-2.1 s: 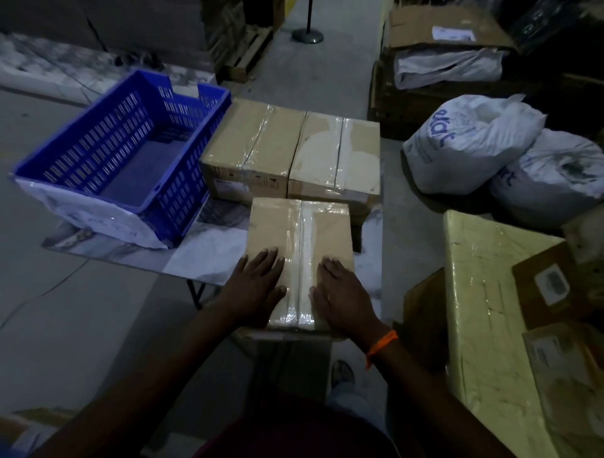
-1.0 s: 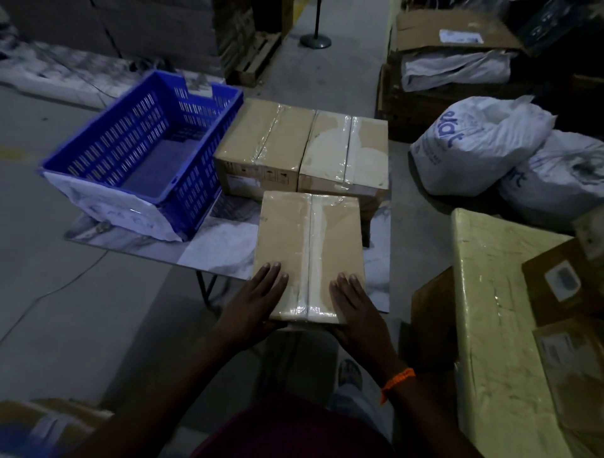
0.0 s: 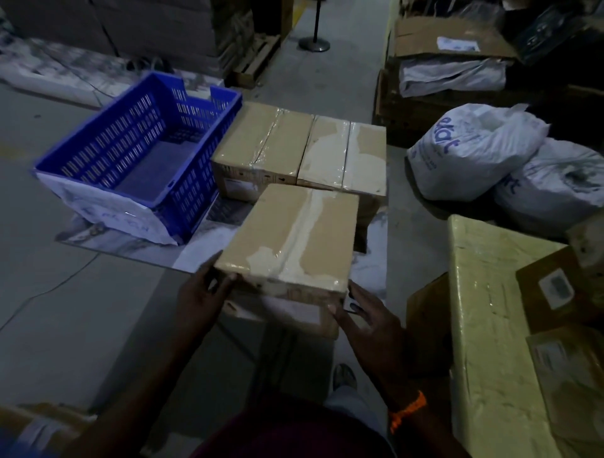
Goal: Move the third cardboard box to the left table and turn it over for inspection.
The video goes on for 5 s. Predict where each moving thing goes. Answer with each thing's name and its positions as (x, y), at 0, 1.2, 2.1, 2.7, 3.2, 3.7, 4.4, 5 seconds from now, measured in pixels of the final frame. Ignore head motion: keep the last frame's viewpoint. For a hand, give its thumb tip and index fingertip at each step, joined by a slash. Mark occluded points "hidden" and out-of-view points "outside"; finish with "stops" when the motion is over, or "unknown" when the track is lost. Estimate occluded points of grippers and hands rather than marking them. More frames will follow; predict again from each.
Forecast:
cardboard box with clear tape: (288, 257) (286, 234) (306, 230) (306, 231) (308, 235) (298, 267) (298, 262) (307, 246)
left hand: (233, 278)/(226, 254) (211, 231)/(211, 222) (291, 226)/(289, 207) (280, 262)/(276, 231) (244, 264)/(227, 231) (234, 257)/(227, 233) (249, 303)/(237, 264) (234, 235)/(226, 213)
right hand: (335, 304)/(342, 279) (333, 243)/(352, 233) (317, 227)/(323, 205) (350, 253)/(357, 238) (356, 282)/(375, 257) (358, 273)/(369, 253) (347, 302)/(356, 282) (367, 251)/(384, 225)

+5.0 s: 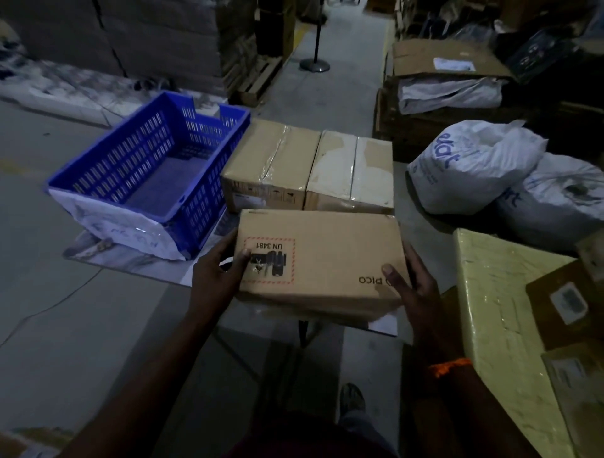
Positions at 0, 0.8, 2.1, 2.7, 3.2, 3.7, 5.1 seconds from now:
cardboard box with clear tape: (321, 262) (323, 257) (327, 260) (306, 279) (294, 288) (285, 291) (277, 138)
left hand: (248, 251)/(239, 230) (296, 243)/(292, 216) (280, 285)/(272, 248) (241, 247)/(236, 226) (269, 241)/(275, 225) (258, 308)/(242, 294) (225, 115)/(222, 104)
right hand: (382, 266)/(397, 240) (349, 252)/(366, 224) (364, 281)/(384, 259) (375, 286)/(385, 267) (347, 307)/(373, 287) (331, 295)/(345, 283) (318, 176)/(340, 139)

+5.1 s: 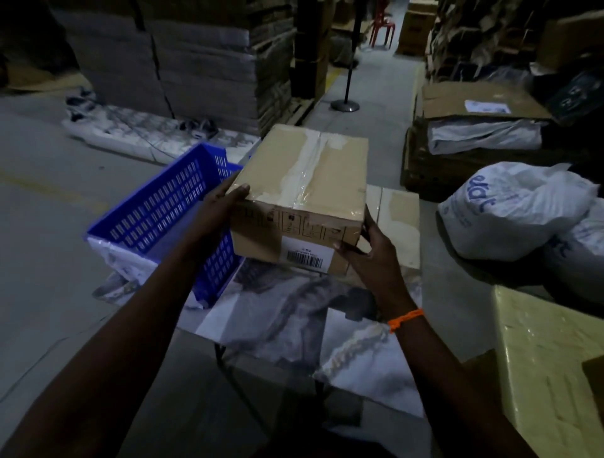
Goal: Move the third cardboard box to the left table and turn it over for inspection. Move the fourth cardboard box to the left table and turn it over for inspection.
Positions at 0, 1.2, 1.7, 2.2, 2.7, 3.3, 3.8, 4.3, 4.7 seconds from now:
cardboard box with clear tape: (300, 196) (296, 183) stops
worn cardboard box with brown tape: outside outside outside outside outside outside outside outside (345, 430)
left hand: (247, 187)/(246, 174) (248, 170)/(246, 164) (308, 300)/(302, 297) (471, 443)/(467, 417) outside outside outside (436, 432)/(431, 421) (285, 316)/(287, 314)
right hand: (336, 246)/(361, 208) (321, 225)/(339, 193) (350, 322)/(355, 299) outside outside outside outside outside outside/(364, 439)

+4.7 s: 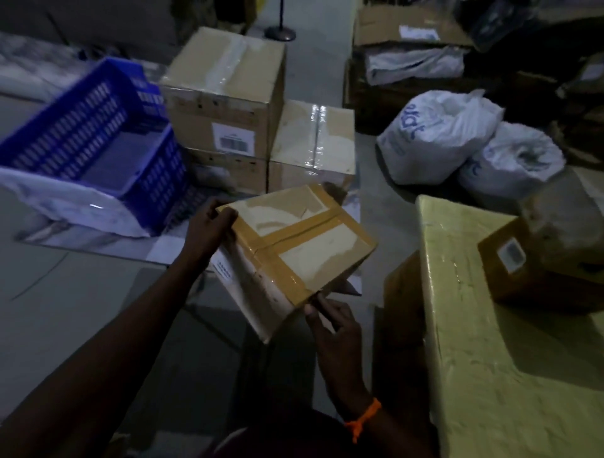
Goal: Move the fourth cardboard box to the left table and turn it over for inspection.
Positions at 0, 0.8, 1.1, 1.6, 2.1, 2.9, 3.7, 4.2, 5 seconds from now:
worn cardboard box with brown tape: (291, 255) (302, 246) (309, 241) (279, 173) (314, 177) (281, 176) (269, 237) (270, 239) (260, 193)
left hand: (235, 210)/(237, 210) (253, 240)/(244, 239) (282, 211)/(280, 208) (169, 183)/(176, 185) (246, 197)/(237, 207) (222, 178)/(192, 165) (226, 282)/(219, 284) (216, 247)/(207, 243) (177, 218)/(194, 225)
right hand: (309, 310)/(313, 294) (339, 256)/(348, 251) (339, 220)/(340, 223) (341, 162)/(324, 163) (370, 184)/(357, 194) (317, 186)/(317, 162) (340, 265)/(329, 257) (303, 217)/(302, 213) (321, 206)/(314, 196)

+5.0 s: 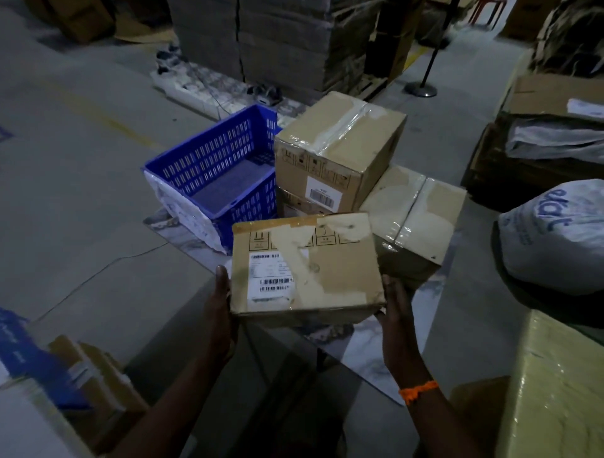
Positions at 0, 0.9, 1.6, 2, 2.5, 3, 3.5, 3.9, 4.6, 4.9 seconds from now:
worn cardboard box with brown tape: (306, 268) (320, 285) (331, 296) (349, 303) (348, 311) (336, 344) (345, 325) (358, 301) (374, 303) (372, 302)
left hand: (228, 264)/(249, 267) (252, 260)/(261, 242) (272, 272)/(265, 243) (296, 279)/(284, 261) (281, 284)/(274, 279) (278, 319)/(280, 308) (277, 293)/(275, 281) (286, 288)/(285, 291) (359, 297)/(355, 269) (370, 301)/(367, 277)
right hand: (377, 291)/(374, 277) (376, 302)/(390, 295) (402, 315)/(404, 298) (421, 311)/(425, 296) (426, 337)/(435, 315) (403, 361)/(404, 348) (406, 361)/(429, 326) (452, 342)/(442, 342) (398, 306)/(418, 278) (381, 299)/(392, 276)

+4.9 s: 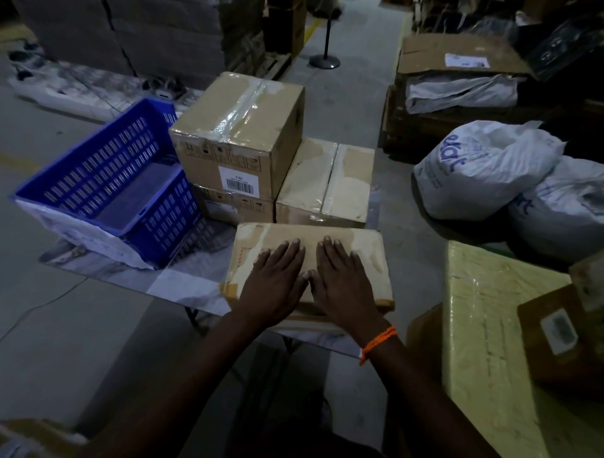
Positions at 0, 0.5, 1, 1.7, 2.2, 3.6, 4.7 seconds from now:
worn cardboard box with brown tape: (308, 276) (307, 273) (307, 274) (309, 272) (302, 303) stops
left hand: (305, 275)/(299, 253) (300, 281)/(289, 254) (288, 291)/(270, 254) (251, 273)/(241, 242) (249, 324)/(234, 306) (283, 350)/(284, 318) (253, 265)/(251, 265)
right hand: (314, 270)/(321, 245) (318, 276)/(332, 249) (333, 289)/(358, 259) (367, 271)/(381, 252) (353, 324)/(366, 307) (327, 343)/(332, 318) (352, 269)/(363, 271)

